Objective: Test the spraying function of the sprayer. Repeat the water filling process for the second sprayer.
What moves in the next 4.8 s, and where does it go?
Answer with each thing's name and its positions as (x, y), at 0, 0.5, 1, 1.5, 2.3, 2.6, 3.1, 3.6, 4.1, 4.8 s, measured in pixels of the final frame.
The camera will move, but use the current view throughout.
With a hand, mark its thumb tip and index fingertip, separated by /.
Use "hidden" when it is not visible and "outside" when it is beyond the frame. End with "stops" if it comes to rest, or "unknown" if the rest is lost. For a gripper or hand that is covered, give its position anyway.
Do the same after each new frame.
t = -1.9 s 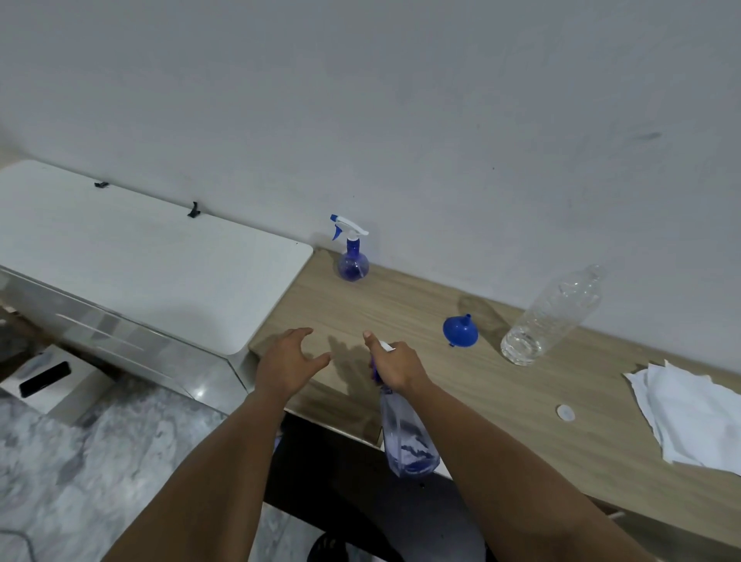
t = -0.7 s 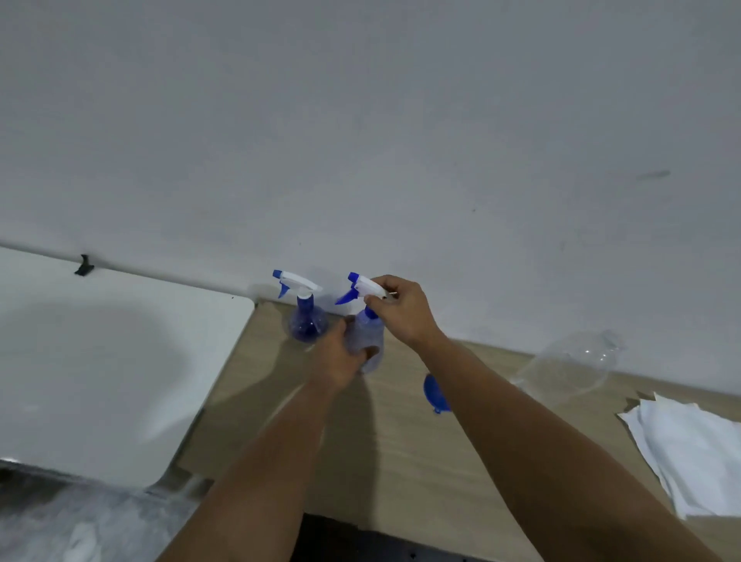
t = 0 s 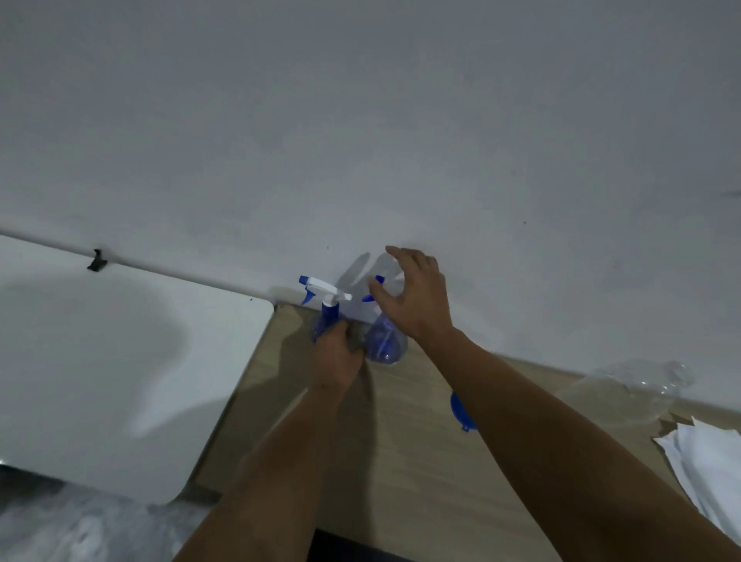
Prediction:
round blue spray bottle body: (328, 324) (325, 334) (322, 350) (448, 456) (487, 486) stops
white and blue trigger spray head: (323, 290) (310, 287) (314, 307) (474, 425) (528, 466) (530, 468) (537, 475) (534, 475) (535, 481) (543, 484)
left hand: (359, 343)/(352, 330) (336, 336)/(335, 325) (320, 352)/(321, 353) (462, 466)/(457, 470) (495, 488)/(491, 481) (498, 493)/(500, 466) (500, 491)/(500, 472) (482, 488)/(476, 481) (506, 499)/(493, 480) (495, 496)/(492, 488)
right hand: (373, 282)/(387, 253) (322, 315)/(324, 294) (312, 337)/(322, 324) (448, 442)/(466, 435) (499, 483)/(514, 474) (503, 482)/(504, 461) (498, 479)/(517, 475) (492, 475)/(497, 469) (501, 481)/(498, 472) (505, 491)/(506, 460)

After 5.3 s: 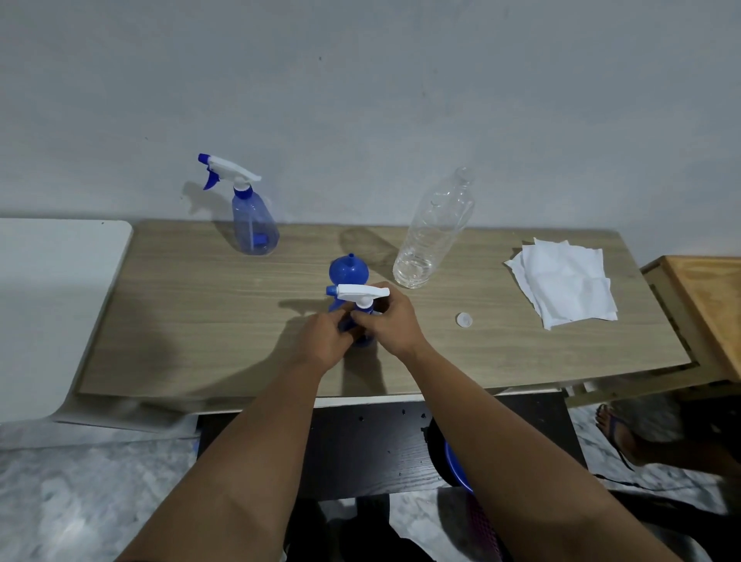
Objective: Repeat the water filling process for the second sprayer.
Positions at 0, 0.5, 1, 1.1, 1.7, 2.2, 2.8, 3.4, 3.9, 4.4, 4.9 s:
round blue spray bottle body: (359, 331) (358, 333) (365, 325) (362, 324) (350, 327) (347, 322) (348, 320) (350, 325) stops
white and blue trigger spray head: (359, 294) (355, 295) (392, 208) (396, 200) (387, 312) stops
blue plastic funnel: (348, 270) (348, 270) (348, 270) (348, 270) (348, 270) (347, 270) (337, 276) (344, 252) (345, 275) (350, 296) (349, 297)
left hand: (354, 330)/(356, 322) (352, 330)/(352, 326) (370, 327)/(360, 323) (366, 328)/(353, 332) (354, 332)/(347, 317) (351, 327)/(336, 332) (355, 323)/(346, 307) (355, 331)/(348, 330) (357, 331)/(355, 319) (350, 330)/(340, 334) (360, 329)/(344, 329)
right hand: (358, 320)/(360, 300) (351, 318)/(360, 298) (385, 244)/(381, 242) (392, 231)/(395, 221) (396, 326)/(401, 331) (361, 279)/(365, 255) (339, 287)/(350, 265) (331, 260)/(343, 228) (343, 297)/(364, 263) (345, 329)/(373, 274) (409, 257)/(416, 248)

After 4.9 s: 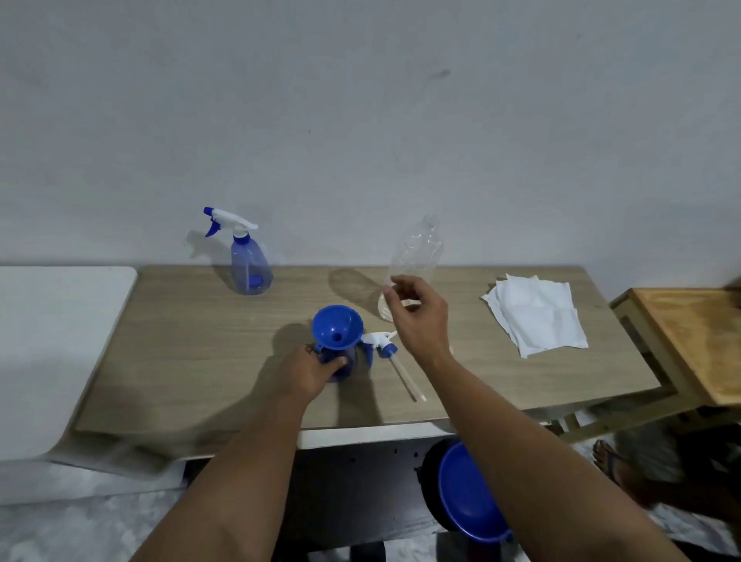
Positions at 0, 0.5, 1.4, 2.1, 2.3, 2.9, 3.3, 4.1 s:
clear plastic water bottle: (413, 262) (410, 265) (408, 335) (417, 348) (416, 342) (419, 332) stops
right hand: (386, 291)/(393, 283) (388, 269)/(422, 248) (377, 336)/(375, 286) (399, 359)/(384, 314) (403, 357)/(386, 312) (415, 350)/(396, 304) (418, 353)/(394, 307) (419, 357)/(395, 310)

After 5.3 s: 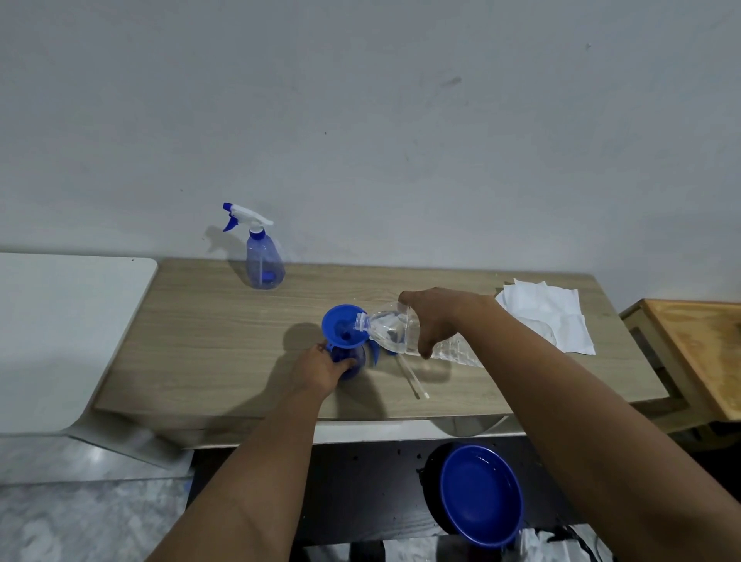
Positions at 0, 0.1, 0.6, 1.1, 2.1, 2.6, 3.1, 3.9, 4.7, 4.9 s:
round blue spray bottle body: (348, 360) (348, 360) (348, 360) (348, 359) (347, 360) (348, 361) (346, 359) (334, 354) (340, 354) (346, 356)
white and blue trigger spray head: (379, 349) (379, 349) (379, 349) (379, 349) (379, 349) (379, 349) (379, 349) (379, 349) (371, 332) (378, 334)
blue plastic funnel: (345, 326) (345, 326) (345, 326) (345, 326) (345, 326) (337, 325) (334, 315) (352, 303) (355, 310) (355, 310)
clear plastic water bottle: (425, 333) (426, 334) (432, 325) (423, 255) (409, 262) stops
left hand: (354, 358)/(335, 353) (355, 359)/(336, 354) (356, 362)/(337, 355) (351, 356)/(333, 352) (354, 359)/(337, 356) (355, 359)/(335, 360) (350, 359)/(337, 352) (338, 362)/(333, 349) (345, 360)/(336, 350) (350, 363)/(343, 352)
right hand: (425, 357)/(403, 308) (424, 357)/(404, 309) (407, 337)/(414, 288) (402, 260)/(435, 231) (398, 322)/(392, 311) (346, 352)/(330, 304) (338, 342)/(326, 303) (343, 319)/(364, 300) (385, 331)/(390, 324) (380, 344)/(397, 343)

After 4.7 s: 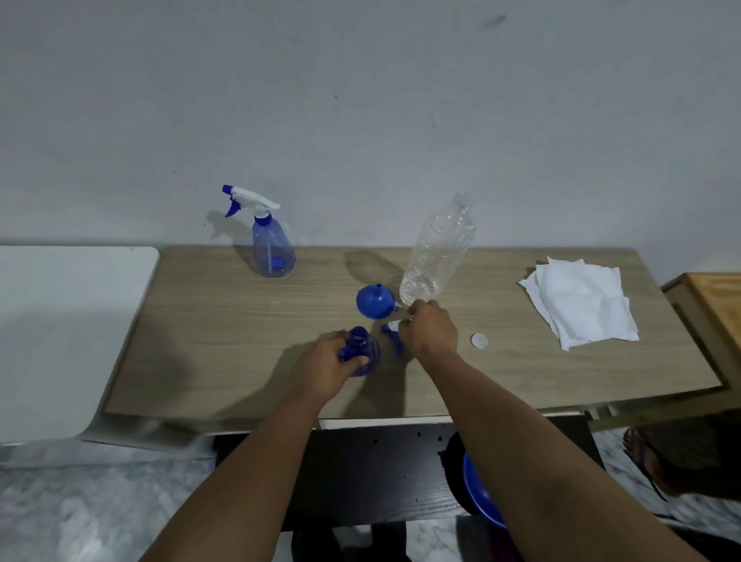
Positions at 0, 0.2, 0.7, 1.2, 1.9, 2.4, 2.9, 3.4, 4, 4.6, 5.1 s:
round blue spray bottle body: (360, 351) (367, 353) (369, 358) (372, 354) (371, 360) (370, 363) (366, 367) stops
white and blue trigger spray head: (395, 329) (403, 330) (403, 295) (379, 234) (364, 327) (372, 331) (371, 331) (375, 332) stops
left hand: (367, 358)/(356, 346) (372, 361)/(364, 348) (376, 366)/(368, 362) (379, 364)/(374, 345) (373, 364)/(370, 351) (377, 365)/(371, 344) (367, 366)/(362, 354) (370, 366)/(365, 355) (360, 365)/(358, 360) (359, 366)/(360, 361) (355, 361)/(357, 354)
right hand: (409, 323)/(413, 314) (403, 337)/(421, 334) (406, 305)/(408, 307) (381, 263)/(382, 247) (371, 347)/(366, 328) (368, 351)/(374, 335) (364, 352)/(372, 330) (366, 352)/(377, 340) (363, 351)/(371, 330) (359, 347)/(377, 335) (359, 349)/(373, 330)

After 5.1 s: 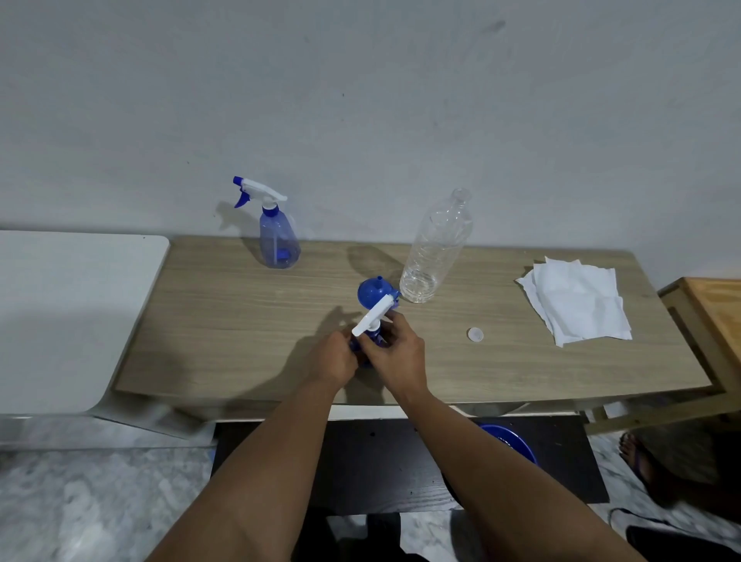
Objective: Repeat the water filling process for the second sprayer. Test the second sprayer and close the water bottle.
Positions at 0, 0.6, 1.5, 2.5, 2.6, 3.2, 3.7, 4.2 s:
round blue spray bottle body: (364, 353) (366, 354) (361, 355) (317, 413) (321, 414) (313, 413) (322, 411) (318, 405)
white and blue trigger spray head: (374, 316) (375, 315) (376, 316) (277, 336) (279, 336) (273, 333) (278, 335) (274, 329)
left hand: (354, 347)/(357, 342) (360, 348)/(363, 346) (356, 355)/(355, 345) (224, 373)/(193, 350) (223, 372)/(192, 351) (219, 367)/(190, 347) (219, 363)/(191, 342) (212, 360)/(184, 341)
right hand: (359, 335)/(372, 318) (362, 336)/(373, 324) (365, 330)/(384, 299) (246, 325)/(267, 369) (246, 324)/(275, 366) (256, 315)/(265, 362) (251, 319)/(279, 357) (245, 313)/(273, 352)

